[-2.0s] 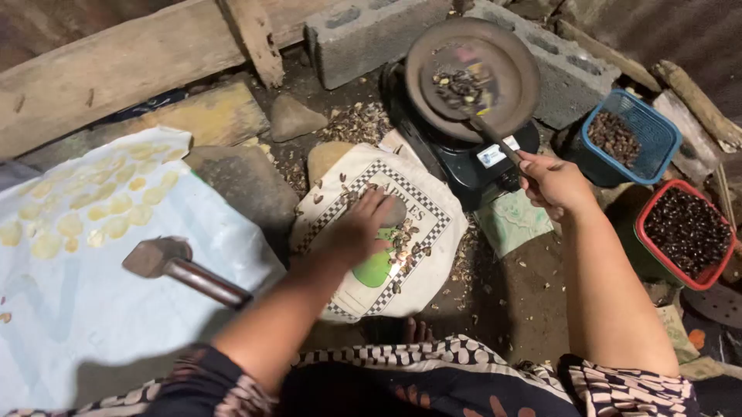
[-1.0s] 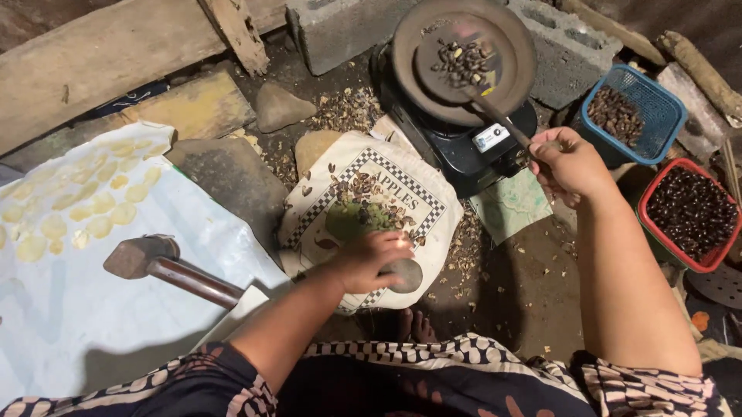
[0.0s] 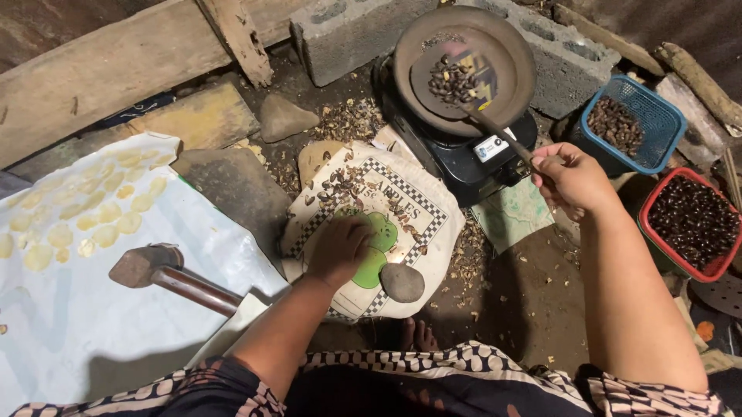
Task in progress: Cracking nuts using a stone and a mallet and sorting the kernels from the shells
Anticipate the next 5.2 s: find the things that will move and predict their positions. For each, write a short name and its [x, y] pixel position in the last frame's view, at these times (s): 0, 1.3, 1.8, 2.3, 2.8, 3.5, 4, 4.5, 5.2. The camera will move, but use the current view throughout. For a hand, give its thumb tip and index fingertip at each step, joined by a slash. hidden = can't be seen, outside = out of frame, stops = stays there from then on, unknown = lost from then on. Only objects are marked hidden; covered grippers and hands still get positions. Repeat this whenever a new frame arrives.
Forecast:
slotted metal ladle with wooden handle: [467, 105] [436, 172] [555, 140] outside outside [708, 253] [706, 256] [727, 248] [515, 80]
batch of roasted nuts: [454, 80] [418, 153] [372, 231] stops
scoop of dark glossy nuts: hidden hidden hidden hidden hidden hidden hidden [726, 212] [439, 85]
left hand: [368, 241]/[369, 232] [384, 247]/[349, 198] [379, 243]/[359, 197] [381, 244]/[363, 202] [383, 245]/[367, 204] [387, 244]/[368, 204] [378, 243]/[360, 204] [381, 247]/[373, 211] [378, 248]/[369, 210]
right hand: [540, 160]/[537, 159] [538, 238]/[528, 220] [600, 265]/[615, 245] [719, 308]/[735, 289] [710, 323]/[722, 319] [673, 300]/[666, 303] [692, 313]/[685, 304] [712, 328]/[712, 317] [539, 152]/[546, 143]

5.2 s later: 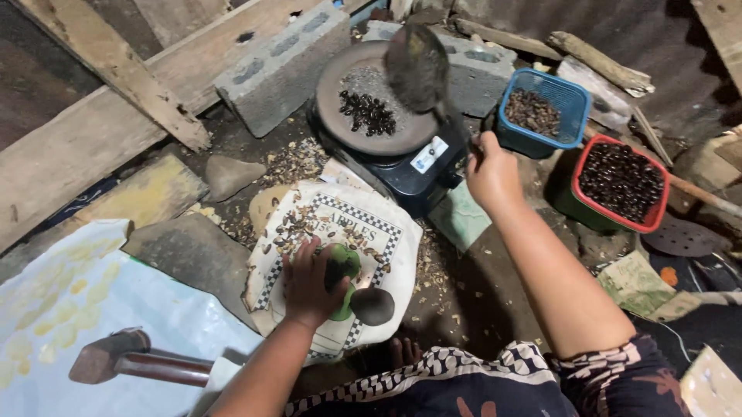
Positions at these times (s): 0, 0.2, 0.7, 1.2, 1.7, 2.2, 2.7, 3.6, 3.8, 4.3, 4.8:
round grey stone: [372, 306] [372, 306] [372, 306] [372, 306] [360, 312] [367, 252] [365, 266] [357, 254] [345, 276] [347, 265] [336, 269]
slotted metal ladle with wooden handle: [431, 95] [425, 111] [392, 96] [404, 103] [373, 118] stops
batch of roasted nuts: [340, 266] [340, 266] [340, 266] [340, 266] [331, 274] [332, 267] [328, 269] [333, 272] [327, 277] stops
scoop of dark glossy nuts: [368, 112] [368, 112] [357, 109] [346, 127] stops
left hand: [349, 281]/[331, 247] [349, 280]/[330, 248] [345, 279]/[329, 249] [330, 274]/[319, 248] [340, 279]/[335, 253] [341, 273]/[336, 266] [330, 272]/[327, 263] [342, 275]/[337, 266] [330, 277]/[326, 263] [331, 275]/[327, 265] [330, 279]/[322, 259]
right hand: [472, 154]/[475, 145] [472, 150]/[469, 145] [447, 177]/[443, 160] [452, 154]/[452, 148] [367, 335]/[343, 310] [358, 260]/[360, 232] [358, 276]/[362, 252] [355, 266]/[355, 240] [344, 293]/[339, 269] [350, 278]/[345, 256] [339, 282]/[330, 261]

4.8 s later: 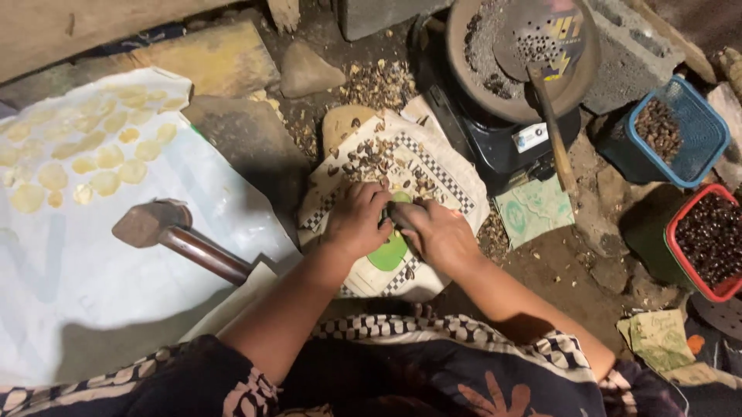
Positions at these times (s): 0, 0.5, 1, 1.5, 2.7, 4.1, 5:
round grey stone: [401, 215] [417, 202] [411, 170] [415, 203] [398, 202] [401, 201] [412, 195]
left hand: [387, 222]/[387, 199] [391, 223]/[388, 203] [389, 217]/[385, 201] [392, 214]/[390, 202] [386, 220]/[380, 189] [376, 208]/[374, 200] [395, 227]/[376, 185]
right hand: [404, 229]/[401, 205] [417, 213]/[419, 185] [408, 186]/[410, 163] [421, 218]/[422, 191] [399, 219]/[395, 191] [400, 212]/[407, 191] [411, 206]/[420, 186]

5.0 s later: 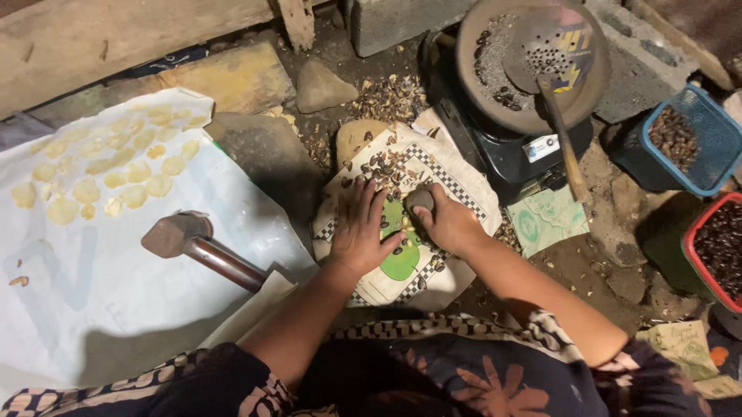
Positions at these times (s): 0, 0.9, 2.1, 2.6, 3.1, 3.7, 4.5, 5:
round grey stone: [420, 202] [435, 169] stops
left hand: [403, 234]/[384, 192] [374, 220]/[380, 194] [389, 195]/[390, 218] [396, 192]/[408, 216] [351, 177]/[365, 178] [354, 183]/[363, 185] [386, 224]/[386, 229] [400, 227]/[399, 221]
right hand: [419, 212]/[427, 194] [387, 208]/[392, 212] [469, 199]/[469, 199] [543, 186]/[552, 195] [565, 182]/[563, 175] [398, 196]/[396, 187] [430, 200]/[436, 197] [434, 239]/[435, 231]

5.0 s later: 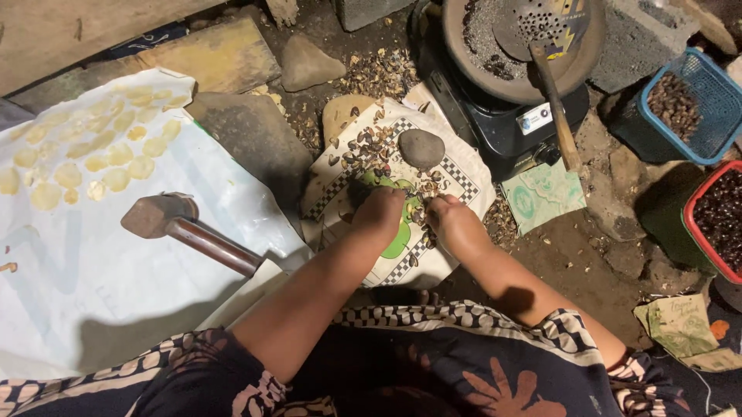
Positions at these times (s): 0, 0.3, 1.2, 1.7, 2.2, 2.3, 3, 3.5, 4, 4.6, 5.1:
heavy mallet: [177, 226] [177, 226] [177, 226] [177, 226] [177, 226] [177, 226] [177, 226] [177, 226] [196, 236] [74, 169] [117, 186]
handful of yellow kernels: hidden [381, 193] [397, 206] [369, 208] [346, 170] [350, 167] [345, 189] [277, 152] [176, 185] [115, 204] hidden
left hand: [396, 209]/[395, 203] [382, 184]/[392, 185] [413, 213]/[411, 204] [374, 177]/[376, 189] [334, 126]/[353, 113] [337, 143]/[342, 144] [343, 169]/[342, 172] [280, 94]/[269, 142] [168, 241]/[167, 236] [153, 211]/[110, 190] [128, 251]/[104, 241]
right hand: [431, 221]/[431, 213] [438, 222]/[441, 220] [419, 207]/[417, 219] [413, 208]/[419, 198] [414, 202]/[414, 194] [409, 203]/[409, 196] [393, 215]/[397, 200] [430, 160]/[423, 147] [221, 248]/[237, 229] [104, 193]/[135, 183] [138, 201]/[165, 182]

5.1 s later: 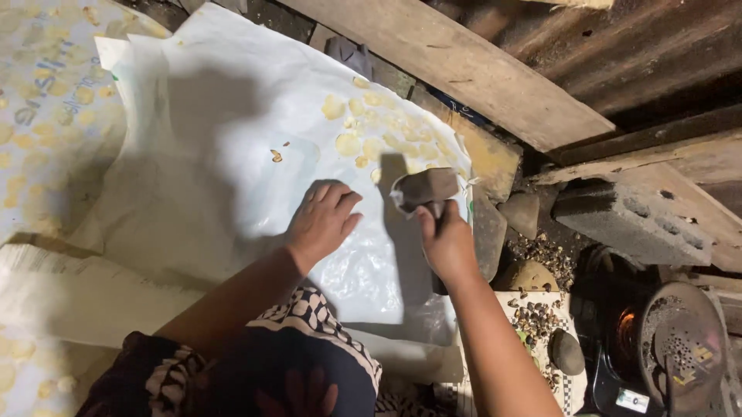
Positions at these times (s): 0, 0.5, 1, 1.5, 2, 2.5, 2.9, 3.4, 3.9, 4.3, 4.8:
heavy mallet: [430, 197] [424, 195] [465, 185] [417, 189] [397, 191] [383, 184] [385, 177] [419, 198] [385, 200] [455, 162] [379, 169]
left hand: [359, 215]/[358, 197] [351, 199]/[350, 194] [364, 199]/[364, 194] [355, 199]/[356, 188] [354, 196]/[352, 190] [336, 191]/[335, 189] [335, 193]/[333, 187] [358, 198]/[352, 195] [324, 203]/[324, 195] [348, 197]/[337, 192] [327, 200]/[325, 187]
right hand: [419, 211]/[438, 215] [410, 213]/[432, 213] [438, 202]/[427, 221] [404, 203]/[427, 208] [393, 207]/[411, 211] [375, 201]/[398, 203] [378, 193]/[400, 197] [408, 214]/[407, 228] [375, 219]/[398, 223] [427, 187]/[418, 211] [371, 191]/[397, 191]

